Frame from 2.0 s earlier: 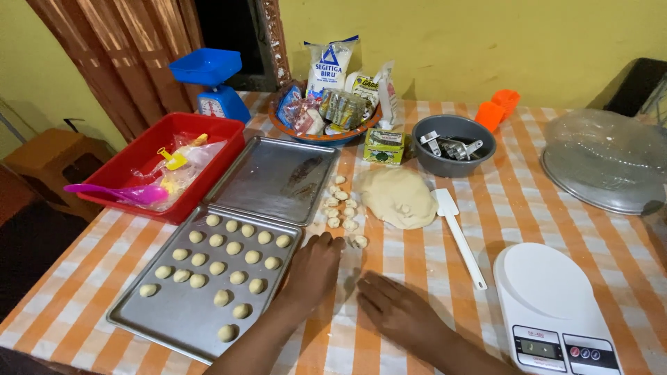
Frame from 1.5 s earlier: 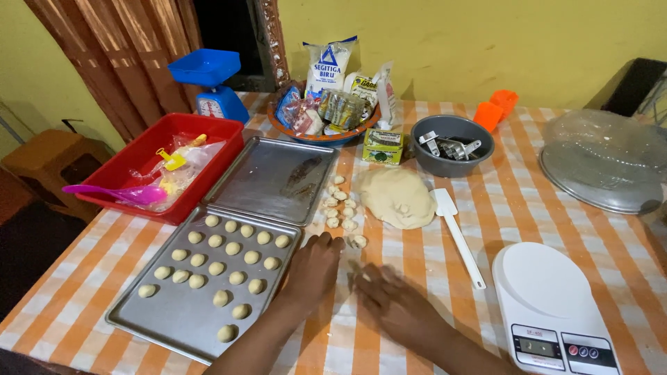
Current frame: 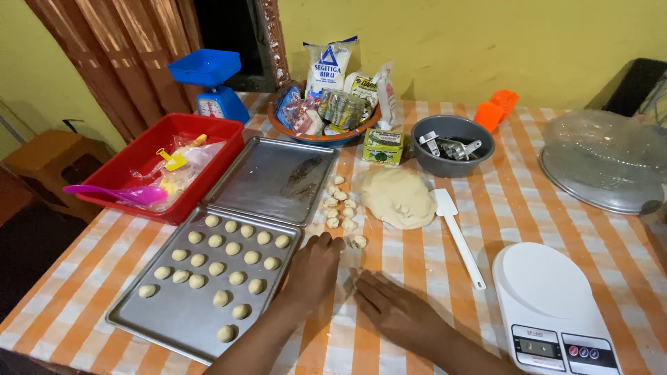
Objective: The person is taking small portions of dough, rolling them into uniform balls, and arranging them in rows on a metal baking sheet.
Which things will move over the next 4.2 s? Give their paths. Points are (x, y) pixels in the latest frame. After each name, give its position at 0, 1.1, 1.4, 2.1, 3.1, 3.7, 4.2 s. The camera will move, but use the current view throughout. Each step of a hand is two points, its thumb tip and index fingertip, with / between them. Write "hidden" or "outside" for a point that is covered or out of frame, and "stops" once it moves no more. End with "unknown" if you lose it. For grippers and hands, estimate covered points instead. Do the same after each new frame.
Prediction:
right hand: (374, 302)/(358, 290) (368, 300)/(368, 280) (367, 302)/(366, 270) (367, 308)/(357, 278) (371, 300)/(372, 277) (365, 303)/(357, 287) (370, 299)/(364, 275)

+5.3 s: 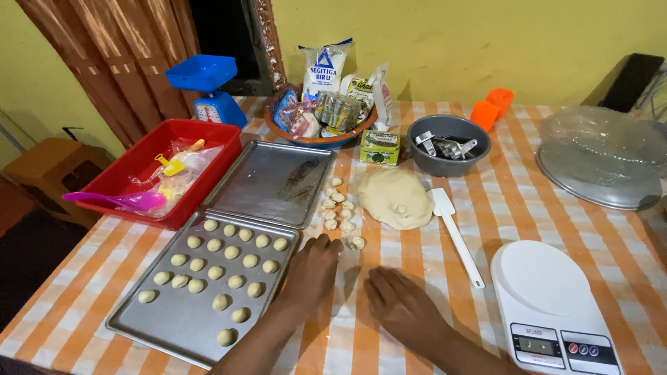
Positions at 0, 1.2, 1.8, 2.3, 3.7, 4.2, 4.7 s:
small dough ball: hidden hidden hidden hidden hidden (255, 258) (186, 317)
small dough ball: hidden hidden hidden hidden hidden (338, 265) (283, 279)
left hand: (318, 262)/(336, 250) (316, 264)/(333, 253) (315, 263)/(334, 251) (318, 264)/(336, 254) (360, 264)/(368, 248) (265, 264)/(261, 249) (194, 323)/(197, 309)
right hand: (372, 296)/(367, 279) (367, 301)/(358, 293) (368, 302)/(360, 293) (364, 303)/(354, 289) (359, 259)/(354, 232) (340, 274)/(333, 257) (285, 283)/(280, 277)

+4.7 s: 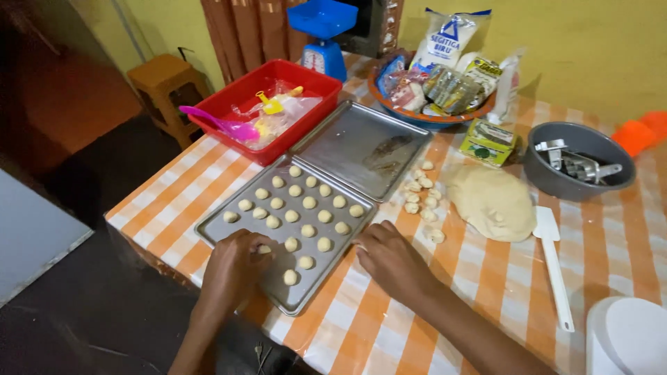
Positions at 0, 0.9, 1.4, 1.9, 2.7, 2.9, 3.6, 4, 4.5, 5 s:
small dough ball: (359, 247) (430, 262) (473, 271) (461, 275) hidden hidden hidden hidden hidden hidden
small dough ball: (412, 207) (412, 207) hidden hidden hidden hidden (426, 209) (427, 211) (434, 225) (441, 229)
left hand: (271, 257)/(276, 246) (311, 229)/(304, 208) (410, 209)/(417, 211) (414, 212)/(419, 208) (394, 243)/(420, 231) (443, 219)/(444, 223) (432, 203)/(447, 210) (437, 210)/(448, 209) (440, 224)/(452, 219) (446, 229)/(452, 221)
right hand: (360, 251)/(355, 243) (410, 255)/(406, 253) (462, 270)/(457, 272) (462, 279)/(451, 270) (428, 306)/(431, 275) (434, 301)/(443, 270) (434, 298)/(439, 276) (428, 304)/(443, 288) (427, 306)/(424, 279) (428, 303)/(445, 260)

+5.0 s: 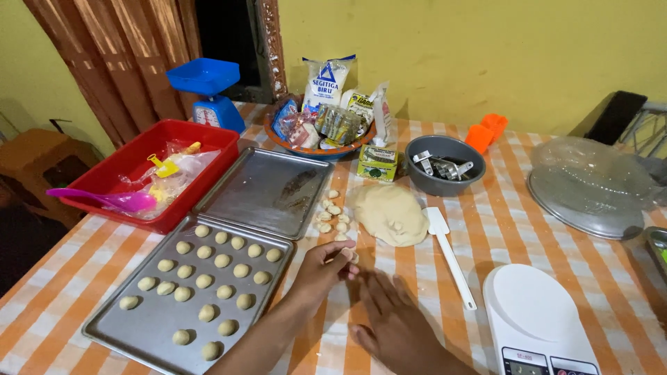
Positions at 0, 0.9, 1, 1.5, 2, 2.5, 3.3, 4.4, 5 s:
right hand: (350, 327)/(356, 280) (351, 329)/(354, 297) (349, 329)/(345, 301) (350, 326)/(353, 292) (353, 328)/(355, 305) (354, 328)/(347, 300) (355, 324)/(355, 297) (360, 319)/(361, 285) (354, 318)/(353, 289)

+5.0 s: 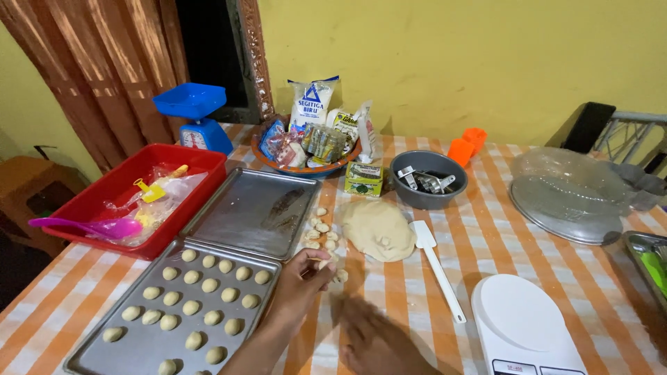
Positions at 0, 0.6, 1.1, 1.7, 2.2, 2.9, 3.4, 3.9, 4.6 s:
left hand: (333, 264)/(330, 259) (323, 261)/(331, 253) (320, 258)/(330, 251) (318, 259)/(328, 249) (324, 259)/(331, 249) (320, 260)/(328, 253) (325, 262)/(330, 254) (326, 258)/(327, 258) (319, 260)/(325, 253)
right hand: (345, 338)/(344, 307) (345, 358)/(336, 330) (343, 347)/(347, 310) (340, 347)/(346, 312) (344, 348)/(352, 336) (343, 346)/(344, 316) (343, 347)/(337, 329) (341, 345)/(344, 310) (342, 345)/(351, 315)

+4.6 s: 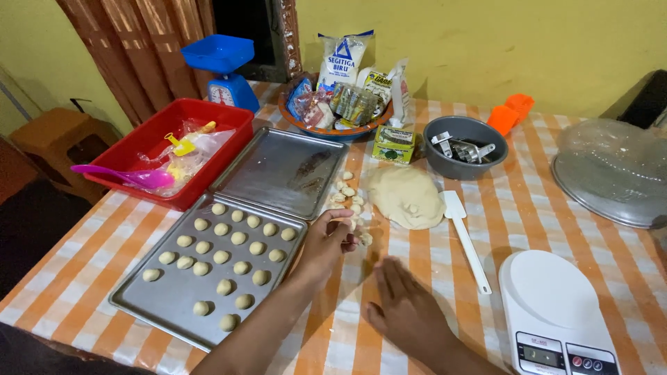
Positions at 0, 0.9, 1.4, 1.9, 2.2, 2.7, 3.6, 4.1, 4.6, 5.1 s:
right hand: (365, 304)/(375, 277) (368, 308)/(359, 290) (376, 284)/(356, 266) (366, 306)/(372, 271) (362, 307)/(362, 272) (364, 311)/(365, 280) (364, 303)/(357, 279) (365, 305)/(369, 274) (370, 305)/(360, 289) (363, 304)/(358, 270)

